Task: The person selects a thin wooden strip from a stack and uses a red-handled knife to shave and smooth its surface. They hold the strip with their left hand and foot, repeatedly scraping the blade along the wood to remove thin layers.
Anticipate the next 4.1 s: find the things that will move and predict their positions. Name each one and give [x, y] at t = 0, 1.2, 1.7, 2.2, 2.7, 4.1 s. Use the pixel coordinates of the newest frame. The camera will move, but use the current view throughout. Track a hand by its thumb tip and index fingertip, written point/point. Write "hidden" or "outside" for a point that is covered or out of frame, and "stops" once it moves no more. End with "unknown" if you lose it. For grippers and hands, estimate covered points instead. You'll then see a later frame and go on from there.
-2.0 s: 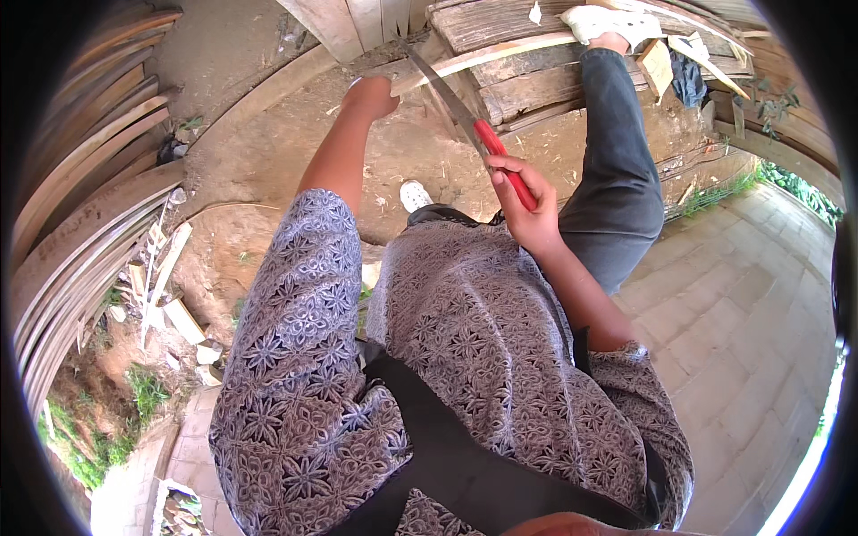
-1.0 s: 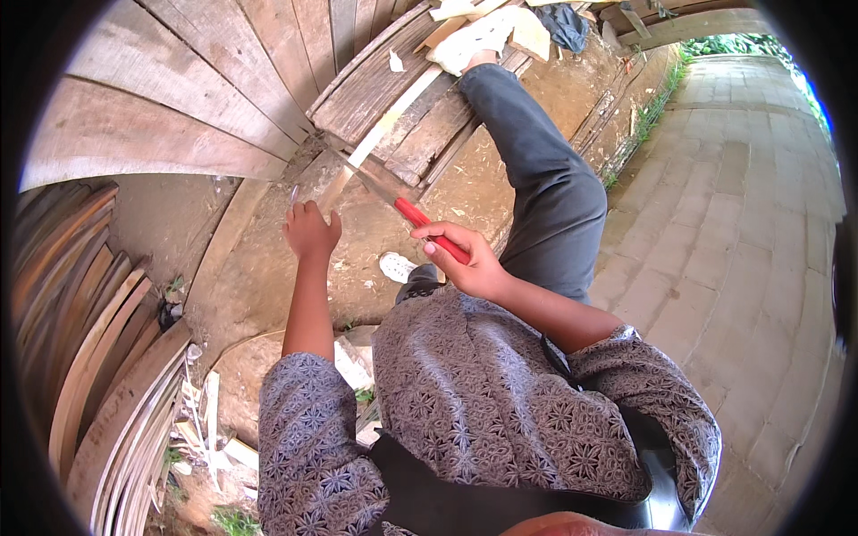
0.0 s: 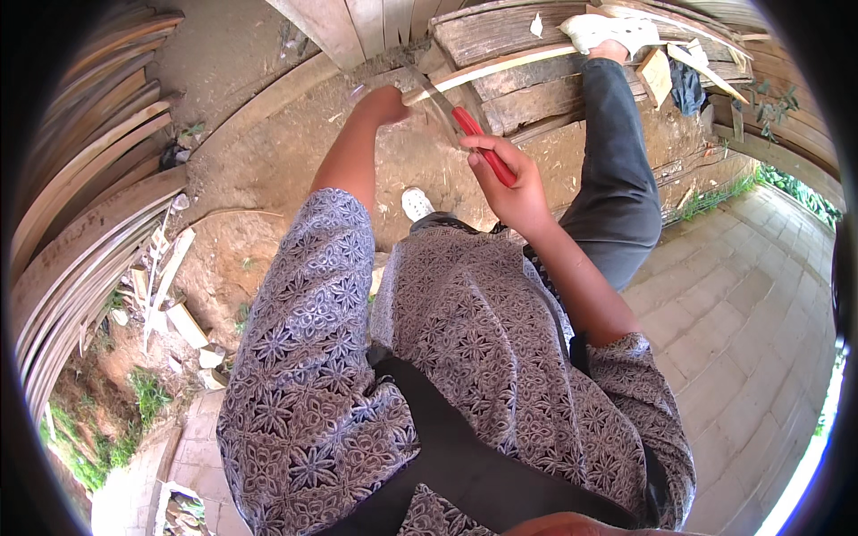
red-handled hand saw: [454, 114] [462, 115] [461, 111] [459, 108] [466, 98] [487, 133]
left hand: [406, 113]/[398, 106] [401, 114]/[394, 107] [402, 110]/[395, 105] [409, 112]/[395, 94] [398, 121]/[363, 89] [404, 127]/[362, 96]
right hand: [472, 158]/[465, 145] [487, 157]/[478, 144] [479, 152]/[470, 139] [476, 148]/[467, 134] [489, 103]/[470, 98] [525, 173]/[511, 160]

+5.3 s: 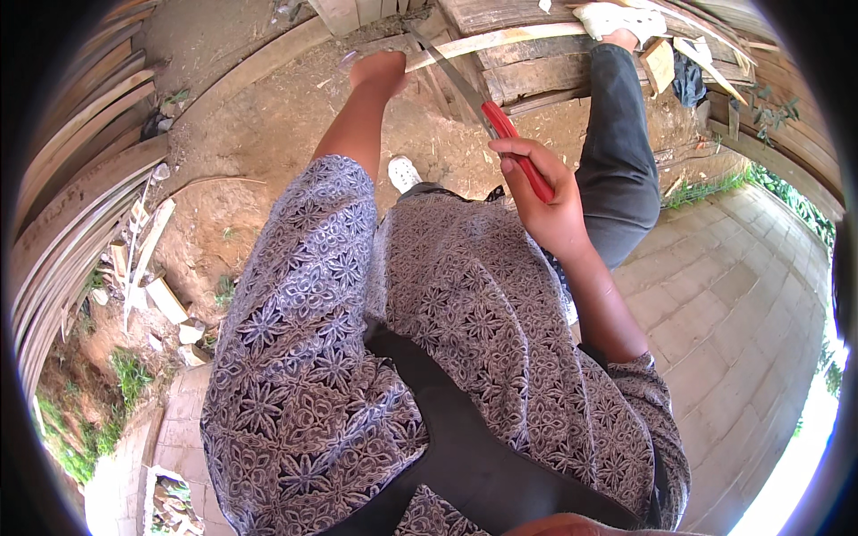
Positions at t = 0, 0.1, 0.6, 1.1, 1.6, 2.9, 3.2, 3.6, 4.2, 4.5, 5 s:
red-handled hand saw: [479, 103] [481, 102] [488, 113] [475, 90] [449, 60] [472, 98] [433, 29] [503, 141] [489, 113] [473, 91] [476, 95]
right hand: [507, 165]/[496, 149] [510, 165]/[500, 150] [521, 187]/[512, 172] [499, 144]/[491, 132] [468, 103]/[461, 94] [505, 162]/[499, 150] [449, 61]/[441, 55] [539, 224]/[530, 213] [520, 185]/[513, 175] [501, 146]/[493, 138] [502, 157]/[497, 149]

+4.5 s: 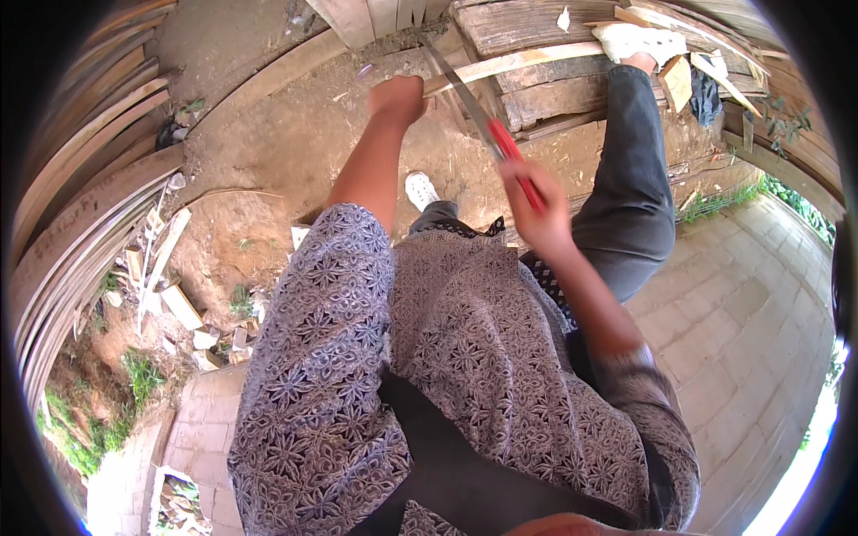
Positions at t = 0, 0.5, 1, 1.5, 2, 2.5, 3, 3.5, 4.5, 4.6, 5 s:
red-handled hand saw: [483, 121] [486, 125] [437, 49] [513, 152] [486, 104] [469, 90] [498, 137] [449, 57] [448, 65] [453, 66] [512, 161]
left hand: [419, 101]/[415, 97] [420, 98]/[415, 94] [419, 96]/[413, 93] [412, 97]/[406, 92] [414, 90]/[408, 84] [405, 95]/[401, 89] [412, 96]/[405, 90] [415, 94]/[410, 90] [414, 83]/[409, 79] [414, 87]/[408, 82] unknown
right hand: [510, 178]/[503, 170] [512, 189]/[506, 182] [448, 74]/[442, 66] [549, 235]/[543, 227] [516, 159]/[508, 153] [494, 131]/[484, 123] [530, 209]/[521, 199] [465, 84]/[454, 76] [451, 89]/[455, 62] [462, 87]/[470, 61] [541, 228]/[550, 190]

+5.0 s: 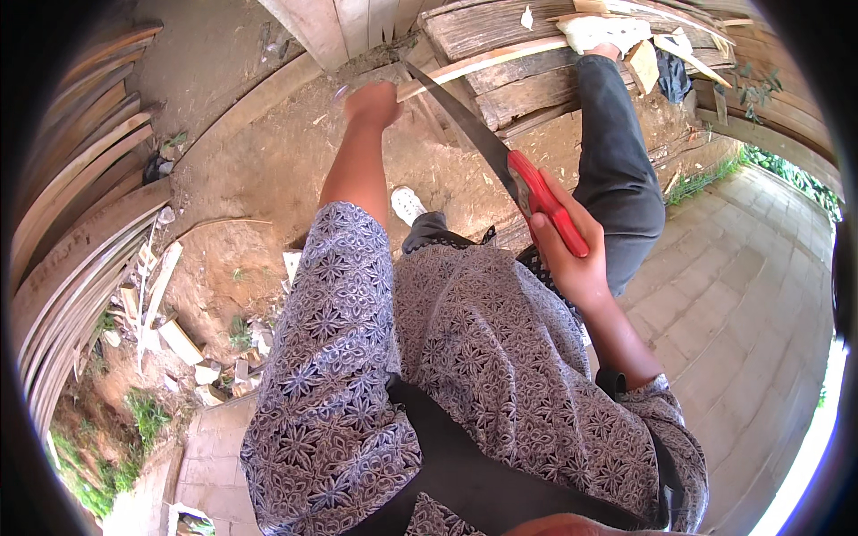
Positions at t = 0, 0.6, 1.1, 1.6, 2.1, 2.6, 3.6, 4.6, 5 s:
red-handled hand saw: [497, 154] [452, 106] [418, 57] [495, 148] [445, 97] [422, 66] [413, 58] [425, 70] [446, 94]
right hand: [533, 215]/[538, 178] [472, 151]/[480, 115] [426, 68]/[431, 55] [535, 207]/[540, 166] [466, 140]/[476, 108] [434, 93]/[440, 70] [427, 77]/[431, 58] [442, 106]/[449, 82] [470, 138]/[476, 104]

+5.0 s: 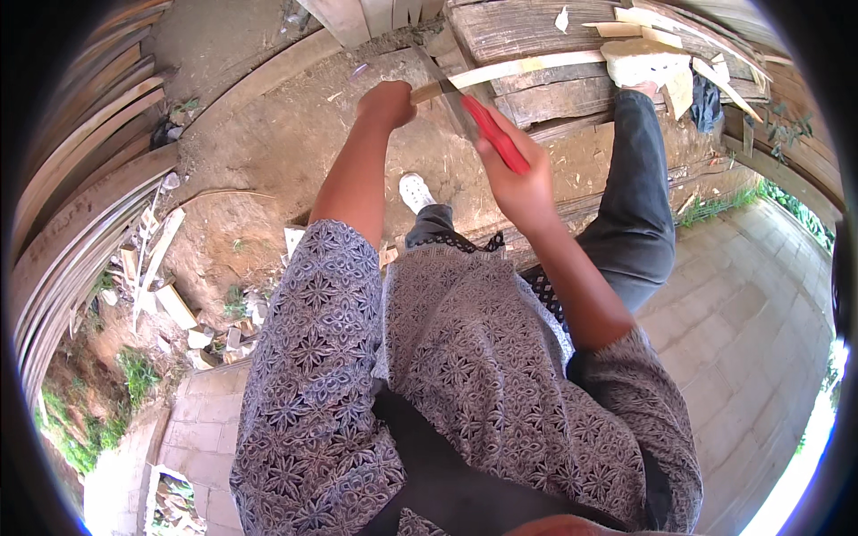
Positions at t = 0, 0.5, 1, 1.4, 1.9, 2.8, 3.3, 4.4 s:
red-handled hand saw: [463, 103] [469, 132] [502, 164] [438, 80] [463, 119] [439, 101] [515, 139] [721, 313]
long thin wooden strip: [519, 66] [514, 61] [508, 62] [509, 62] [524, 79] [528, 78] [554, 62] [554, 62]
short wooden offcut: hidden hidden hidden hidden hidden [410, 130] [403, 124] [419, 58]
left hand: [405, 107]/[404, 101] [405, 106]/[400, 94] [401, 108]/[398, 98] [401, 109]/[400, 100] [417, 129]/[413, 121] [407, 142]/[400, 136] [426, 131]/[419, 130] [442, 71]/[425, 67]
right hand: [482, 154]/[493, 116] [479, 190]/[493, 151] [532, 223]/[542, 179] [450, 114]/[459, 86] [484, 176]/[497, 140] [460, 134]/[466, 108] [551, 197]/[556, 168] [688, 399]/[705, 380]

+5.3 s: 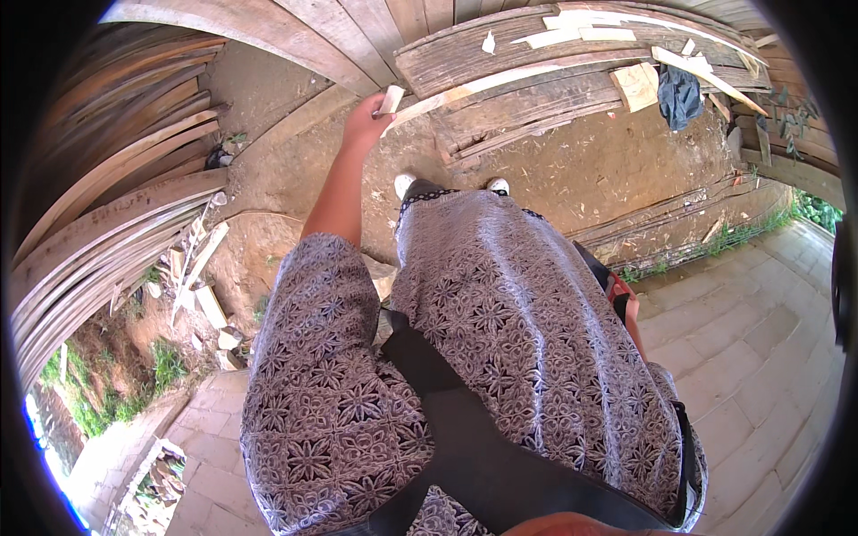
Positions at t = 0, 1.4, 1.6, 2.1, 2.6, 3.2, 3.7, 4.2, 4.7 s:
red-handled hand saw: [611, 284] [615, 272] [614, 275] [607, 274] [609, 274] [619, 252] [648, 266] [646, 258] [630, 258]
long thin wooden strip: [492, 80] [502, 80] [495, 83] [492, 84] [492, 84] [483, 86] [496, 85] [526, 92] [552, 98]
left hand: [395, 115]/[389, 98] [416, 120]/[413, 103] [405, 126]/[398, 111] [403, 127]/[394, 120] [403, 129]/[382, 101] [400, 129]/[388, 113] [400, 129]/[393, 115] [430, 133]/[426, 118] [455, 139]/[451, 123]
right hand: [615, 285]/[615, 277] [622, 276]/[622, 270] [621, 278]/[621, 273] [614, 278]/[614, 271] [615, 275]/[616, 271] [630, 259]/[627, 251] [632, 257]/[628, 247] [641, 255]/[637, 246] [634, 264]/[631, 254]

